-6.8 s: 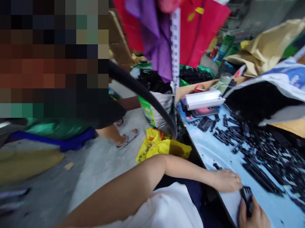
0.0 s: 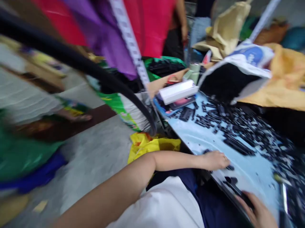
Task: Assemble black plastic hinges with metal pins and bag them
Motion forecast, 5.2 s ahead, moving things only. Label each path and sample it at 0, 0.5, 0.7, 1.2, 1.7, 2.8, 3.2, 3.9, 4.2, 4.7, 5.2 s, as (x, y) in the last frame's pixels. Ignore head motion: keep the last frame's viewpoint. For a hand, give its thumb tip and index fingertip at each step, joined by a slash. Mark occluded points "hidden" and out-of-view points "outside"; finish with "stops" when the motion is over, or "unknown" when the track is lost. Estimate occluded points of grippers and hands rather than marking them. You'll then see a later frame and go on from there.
black plastic hinge body: (214, 158) (212, 162) (211, 161) (212, 162) (221, 170) (223, 171) (225, 174) (226, 172) (226, 173) (232, 179) (232, 178)
long black plastic hinge arm: (239, 192) (231, 188) (232, 186) (233, 186) (235, 194) (240, 194) (240, 194) (251, 200) (252, 203) (263, 208) (270, 211)
left hand: (224, 163)/(225, 164) (228, 187)/(229, 174) (225, 188)/(229, 172) (226, 189)/(223, 176) (253, 141)/(254, 144) (216, 155)/(215, 154) (221, 161)/(221, 158) (215, 160)/(220, 161) (214, 159)/(218, 160) (229, 193)/(232, 177) (229, 191)/(232, 175)
right hand: (238, 199)/(237, 196) (228, 191)/(231, 191) (230, 188)/(233, 189) (233, 189)/(236, 190) (234, 199)/(236, 195) (240, 185)/(237, 184) (239, 183)/(236, 182) (235, 192)/(236, 181) (233, 194)/(235, 181) (237, 195)/(238, 182) (239, 192)/(238, 180)

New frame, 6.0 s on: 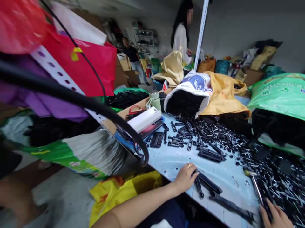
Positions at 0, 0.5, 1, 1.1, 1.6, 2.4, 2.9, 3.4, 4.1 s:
small hammer with black handle: (258, 192) (258, 191) (258, 189) (258, 189) (228, 187) (247, 191) (264, 217) stops
black plastic hinge body: (208, 182) (207, 181) (207, 181) (207, 181) (205, 182) (205, 184) (212, 187) outside (212, 174)
long black plastic hinge arm: (232, 206) (232, 206) (232, 206) (232, 206) (232, 206) (232, 206) (226, 208) outside (221, 182)
left hand: (198, 174)/(199, 170) (192, 138)/(182, 121) (202, 131)/(191, 111) (207, 155)/(205, 138) (213, 218)/(211, 185) (210, 213)/(210, 187) (211, 191)/(206, 181) outside (217, 186)/(215, 169)

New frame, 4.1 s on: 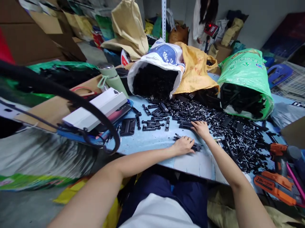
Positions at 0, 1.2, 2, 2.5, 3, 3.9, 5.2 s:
black plastic hinge body: (191, 144) (186, 137) stops
black plastic hinge body: (189, 126) (195, 133) (199, 169) (199, 168) (198, 162) (197, 158) (193, 155)
short black plastic link: hidden (163, 115) hidden hidden hidden (176, 150) (189, 154)
left hand: (194, 153)/(193, 140) (164, 115)/(162, 115) unknown
right hand: (191, 128)/(191, 123) (198, 138)/(198, 136) (185, 161)/(190, 153) (185, 158)/(190, 154) (193, 162)/(195, 154) (196, 167)/(192, 163) (189, 157)/(190, 146)

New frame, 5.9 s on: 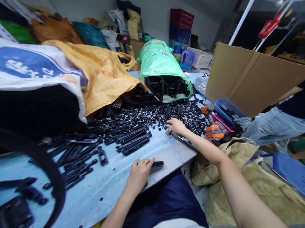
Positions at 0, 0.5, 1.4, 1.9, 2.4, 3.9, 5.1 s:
black plastic hinge body: (153, 165) (148, 164) (148, 168) (145, 170) (139, 165) (151, 159) (149, 158)
short black plastic link: (142, 175) (145, 183) (144, 184) (145, 186) (133, 184) (145, 171) (143, 170)
long black plastic hinge arm: hidden hidden (148, 155) (160, 165) (160, 162) (172, 154) (164, 157)
left hand: (147, 166)/(154, 159) (144, 166)/(148, 160) (128, 155)/(133, 150) (148, 166)/(147, 156) (142, 167)/(145, 160) (155, 135)/(156, 134) (137, 159)/(137, 159)
right hand: (166, 125)/(166, 123) (171, 103)/(173, 102) (165, 151)/(163, 147) (163, 168)/(167, 168) (163, 164)/(165, 159) (172, 122)/(170, 122) (162, 155)/(158, 154)

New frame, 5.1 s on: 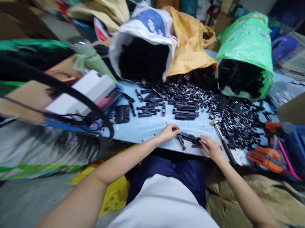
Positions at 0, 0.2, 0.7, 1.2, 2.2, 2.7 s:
black plastic hinge body: (190, 137) (191, 136) (195, 139) (192, 177) (182, 126) (182, 126)
long black plastic hinge arm: (200, 146) (208, 147) (208, 145) (206, 184) hidden hidden
short black plastic link: hidden hidden hidden hidden (164, 107) (166, 122)
left hand: (182, 132)/(181, 131) (184, 131)/(183, 128) (198, 148)/(195, 137) (190, 161)/(187, 162) (168, 113)/(164, 112) (170, 123)/(168, 118)
right hand: (202, 143)/(198, 139) (202, 146)/(200, 137) (201, 146)/(199, 139) (211, 178)/(205, 170) (216, 101)/(216, 97) (203, 149)/(206, 143)

